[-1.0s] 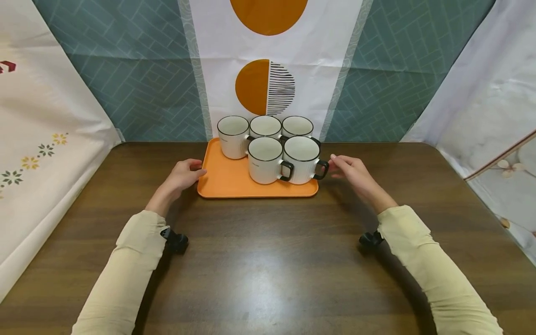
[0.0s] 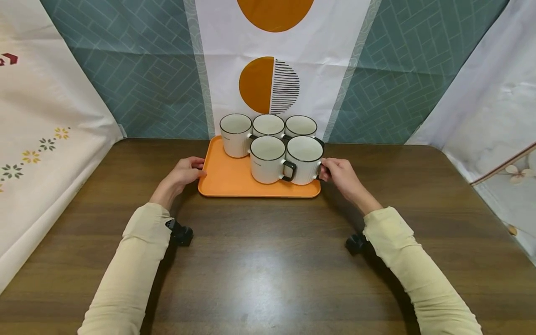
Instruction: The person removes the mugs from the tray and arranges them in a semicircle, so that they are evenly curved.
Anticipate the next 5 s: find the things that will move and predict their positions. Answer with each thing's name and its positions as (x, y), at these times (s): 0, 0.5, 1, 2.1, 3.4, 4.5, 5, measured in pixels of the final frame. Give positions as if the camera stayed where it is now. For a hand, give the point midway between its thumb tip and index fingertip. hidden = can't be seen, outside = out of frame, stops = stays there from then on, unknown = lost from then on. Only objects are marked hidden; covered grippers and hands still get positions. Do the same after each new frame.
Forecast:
white mug with black handle: (303, 160) (304, 160) (311, 161) (355, 109) (343, 140) stops
right hand: (320, 166) (322, 167) (333, 162) (386, 108) (359, 141) (366, 134) (341, 137)

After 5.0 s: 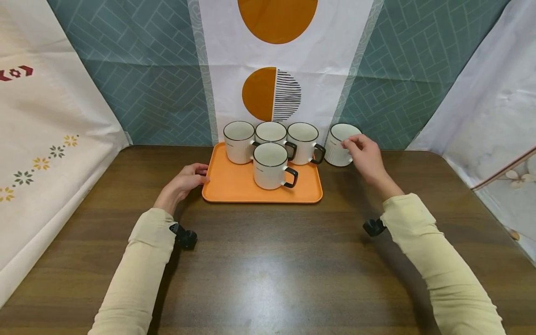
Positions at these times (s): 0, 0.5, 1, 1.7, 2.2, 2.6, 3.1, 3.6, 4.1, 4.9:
white mug with black handle: (271, 166) (271, 166) (270, 166) (270, 168) (272, 172) (275, 170) (285, 146) (307, 120) (349, 104) (385, 120)
right hand: (342, 142) (298, 164) (281, 171) (282, 178) (287, 180) (294, 174) (307, 149) (331, 121) (370, 106) (406, 123)

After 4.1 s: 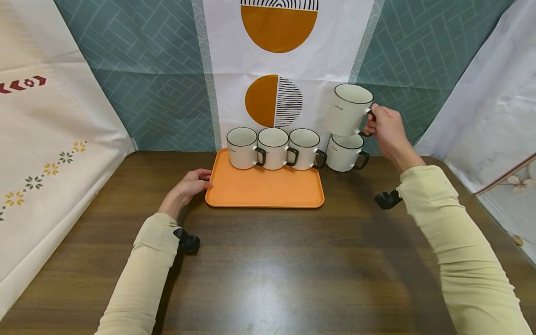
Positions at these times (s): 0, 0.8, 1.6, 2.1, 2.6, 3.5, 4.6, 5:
white mug with black handle: (349, 110) (385, 125) (383, 149) (377, 157) stops
right hand: (370, 111) (406, 128) (399, 153) (387, 164) (380, 167) stops

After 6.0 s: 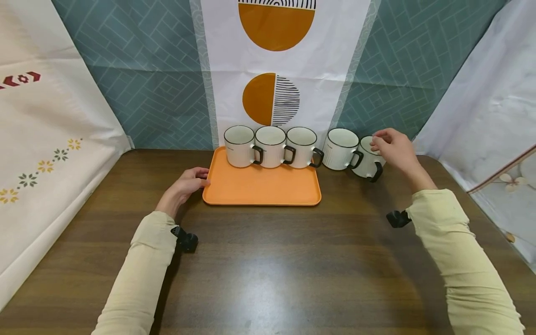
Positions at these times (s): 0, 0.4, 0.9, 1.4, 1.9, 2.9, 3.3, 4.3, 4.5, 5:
white mug with black handle: (301, 148) (301, 148) (301, 148) (300, 148) (300, 147) (312, 134) (334, 117) (428, 119) (428, 134) (413, 158)
right hand: (372, 136) (334, 143) (317, 150) (308, 151) (312, 152) (326, 140) (350, 123) (449, 126) (448, 139) (431, 164)

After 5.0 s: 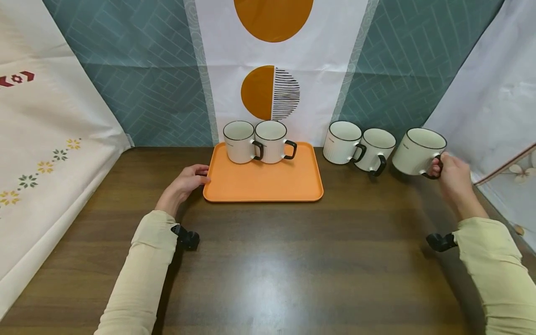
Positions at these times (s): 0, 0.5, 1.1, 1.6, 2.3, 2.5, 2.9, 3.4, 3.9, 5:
white mug with black handle: (419, 152) (409, 160) (405, 167) stops
right hand: (437, 158) (427, 165) (417, 177) (413, 181) (413, 181) (423, 175) (427, 144) (349, 137) (308, 142) (281, 146)

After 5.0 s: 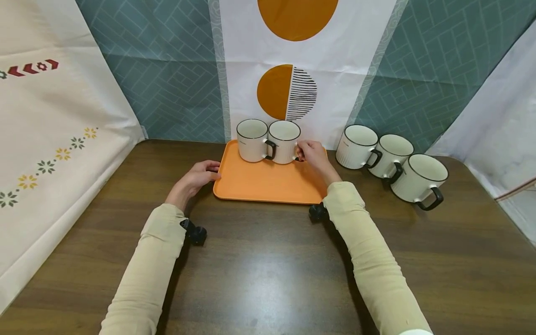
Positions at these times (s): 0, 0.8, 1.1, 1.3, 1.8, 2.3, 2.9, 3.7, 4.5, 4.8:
white mug with black handle: (283, 142) (294, 147) (304, 148) (311, 144) (347, 132) (408, 126) (471, 135) (495, 176) (461, 203) (455, 206)
right hand: (295, 147) (309, 149) (322, 149) (332, 145) (376, 135) (444, 131) (513, 146) (532, 198) (499, 214) (484, 223)

